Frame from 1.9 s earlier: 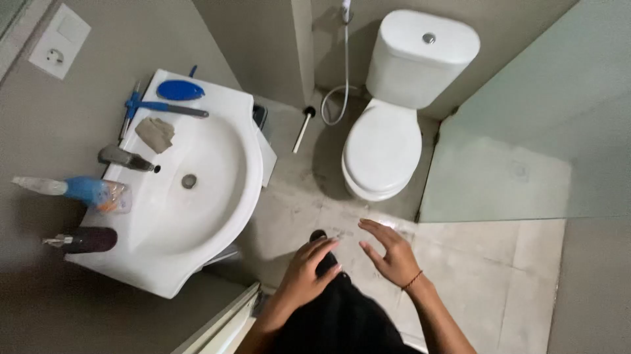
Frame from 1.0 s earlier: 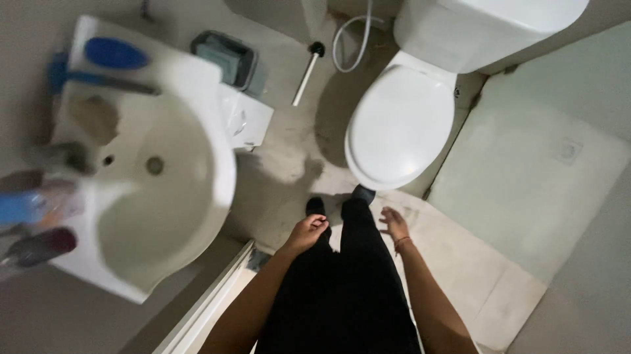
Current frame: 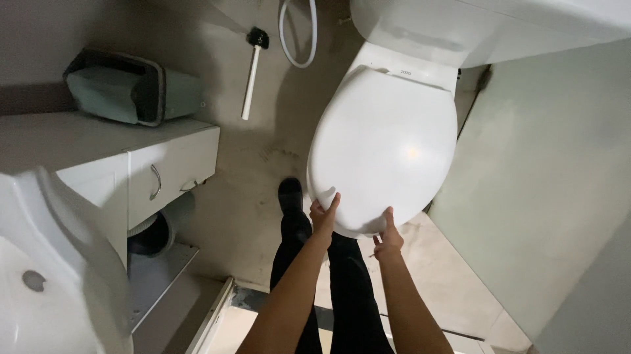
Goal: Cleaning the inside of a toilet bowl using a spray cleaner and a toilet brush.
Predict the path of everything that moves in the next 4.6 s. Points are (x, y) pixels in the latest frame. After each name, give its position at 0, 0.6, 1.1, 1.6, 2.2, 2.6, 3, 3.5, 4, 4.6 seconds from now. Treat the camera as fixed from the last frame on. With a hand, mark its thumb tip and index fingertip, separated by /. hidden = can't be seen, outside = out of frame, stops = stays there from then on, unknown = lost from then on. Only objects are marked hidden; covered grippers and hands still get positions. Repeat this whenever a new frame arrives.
white toilet lid and seat: (384, 149) (398, 155) (448, 132) (492, 79) (487, 78) (485, 72) (480, 68) (475, 60) (480, 79) (480, 79)
left hand: (342, 191)/(324, 199) (339, 196)/(320, 194) (384, 137)/(367, 108) (427, 49)/(416, 46) (440, 124)/(408, 74) (429, 110)/(413, 85) (415, 96)/(400, 77) (365, 129)/(353, 101) (321, 282)/(298, 264) outside
right hand: (390, 206)/(390, 226) (432, 224)/(462, 228) (569, 167)/(568, 154) outside/(626, 101) outside/(617, 126) (602, 141)/outside (619, 121)/(623, 112) (613, 134)/outside (561, 224)/(610, 242) (327, 284)/(324, 281)

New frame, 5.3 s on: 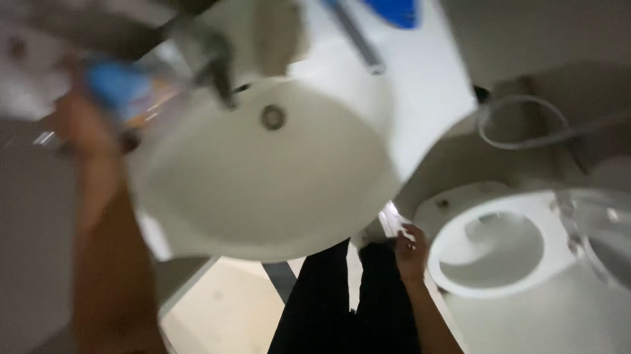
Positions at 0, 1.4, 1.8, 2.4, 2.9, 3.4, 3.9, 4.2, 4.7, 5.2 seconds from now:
spray bottle with blue label: (108, 88) hidden hidden (375, 203) (414, 178) (414, 260) (387, 281) (386, 275) (398, 267) (405, 263)
white toilet brush with black bristles: (479, 94) (479, 94) (479, 94) (436, 70) (466, 91) (417, 272) (433, 324) (446, 303) (453, 254) (487, 247)
right hand: (398, 237)/(403, 227) (425, 137)/(428, 139) (394, 130)/(396, 132) (395, 112)/(402, 118) (387, 155)/(383, 158) (370, 315)/(366, 307) (371, 345)/(377, 344) (385, 320)/(392, 319) (392, 262)/(391, 263) (426, 248)/(417, 242)

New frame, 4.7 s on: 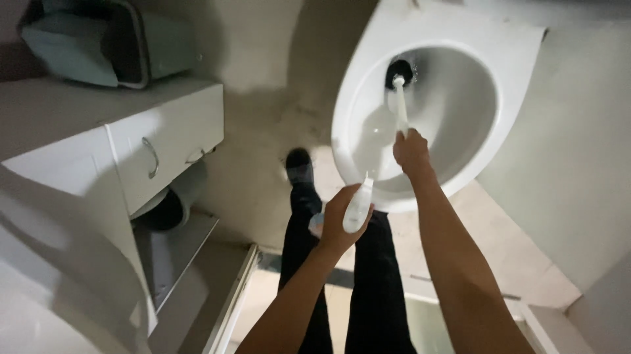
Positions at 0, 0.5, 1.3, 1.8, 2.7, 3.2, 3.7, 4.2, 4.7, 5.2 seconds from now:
spray bottle with blue label: (345, 213) (348, 207) (345, 211) (347, 211) (343, 212) (345, 211) (345, 206) (344, 211) (351, 204) (342, 200)
white toilet brush with black bristles: (400, 103) (403, 73) (398, 100) (394, 92) (423, 137) (394, 93) (419, 153) (437, 117) (407, 170) (407, 91)
left hand: (372, 200)/(365, 185) (373, 199)/(367, 181) (373, 198)/(364, 181) (375, 196)/(363, 181) (376, 197)/(361, 188) (378, 193)/(361, 190) (372, 182)/(359, 187) (379, 196)/(369, 189) (379, 190)/(371, 178) (367, 188)/(357, 176)
right hand: (403, 140)/(407, 139) (410, 93)/(398, 98) (400, 147)/(405, 145) (394, 132)/(402, 132) (446, 177)/(454, 189) (401, 134)/(410, 135) (435, 194)/(446, 185) (455, 155)/(464, 154) (431, 204)/(440, 205) (420, 123)/(432, 121)

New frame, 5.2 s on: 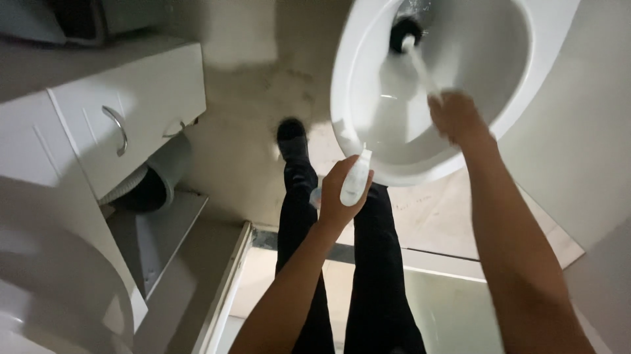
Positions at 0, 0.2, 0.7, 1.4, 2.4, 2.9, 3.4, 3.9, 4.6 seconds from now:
spray bottle with blue label: (343, 187) (343, 191) (345, 188) (344, 180) (364, 175) (349, 170) (344, 177) stops
white toilet brush with black bristles: (419, 67) (420, 133) (453, 175) (395, 115) (426, 53) (404, 92) (429, 103) (431, 113) (431, 91)
left hand: (371, 174)/(360, 161) (370, 177)/(361, 163) (371, 177)/(360, 159) (368, 178)/(371, 157) (381, 184)/(387, 169) (375, 170)/(370, 154) (373, 174)/(376, 158) (370, 169)/(375, 158) (370, 169)/(373, 157)
right hand: (429, 106)/(442, 105) (439, 185)/(450, 172) (481, 201)/(494, 216) (425, 152)/(427, 156) (433, 93)/(441, 98) (418, 147)/(432, 129) (438, 141)/(450, 133) (441, 148)/(451, 145) (433, 123)/(443, 119)

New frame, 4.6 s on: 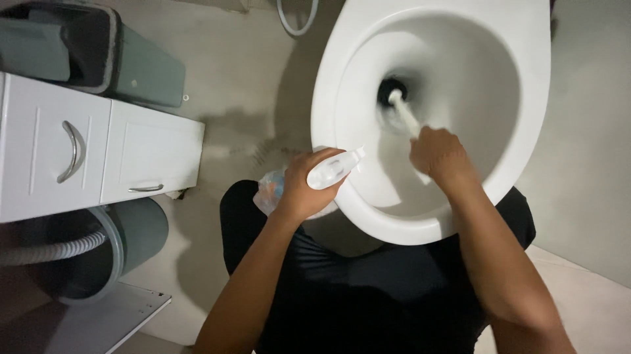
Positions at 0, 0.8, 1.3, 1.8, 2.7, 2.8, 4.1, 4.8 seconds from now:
white toilet brush with black bristles: (406, 115) (404, 124) (402, 91) (383, 121) (387, 142) (400, 140) (413, 106) (418, 134)
right hand: (414, 145)/(425, 147) (419, 155)/(431, 153) (418, 147)/(426, 135) (408, 174)/(414, 157) (427, 188)/(430, 176) (447, 185)/(448, 175) (424, 133)/(432, 132) (448, 167)/(452, 162)

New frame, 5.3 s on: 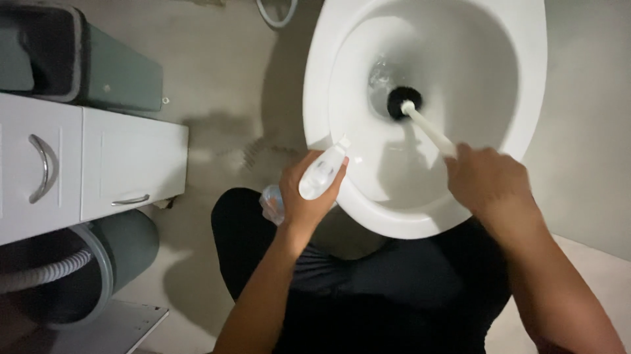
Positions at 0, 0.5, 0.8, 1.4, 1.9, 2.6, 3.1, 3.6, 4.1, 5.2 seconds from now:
white toilet brush with black bristles: (426, 126) (402, 127) (416, 81) (401, 107) (414, 124) (401, 80) (447, 195) (393, 132) (394, 106) (400, 107)
left hand: (344, 165)/(337, 161) (344, 165)/(334, 155) (339, 163)/(333, 151) (344, 187)/(345, 151) (346, 174)/(341, 151) stops
right hand: (453, 157)/(465, 170) (441, 163)/(445, 161) (435, 112)/(446, 113) (426, 132)/(436, 125) (454, 159)/(450, 139) (427, 138)/(434, 121) (506, 233)/(494, 209) (437, 175)/(444, 156) (404, 135)/(416, 139) (420, 132)/(434, 128)

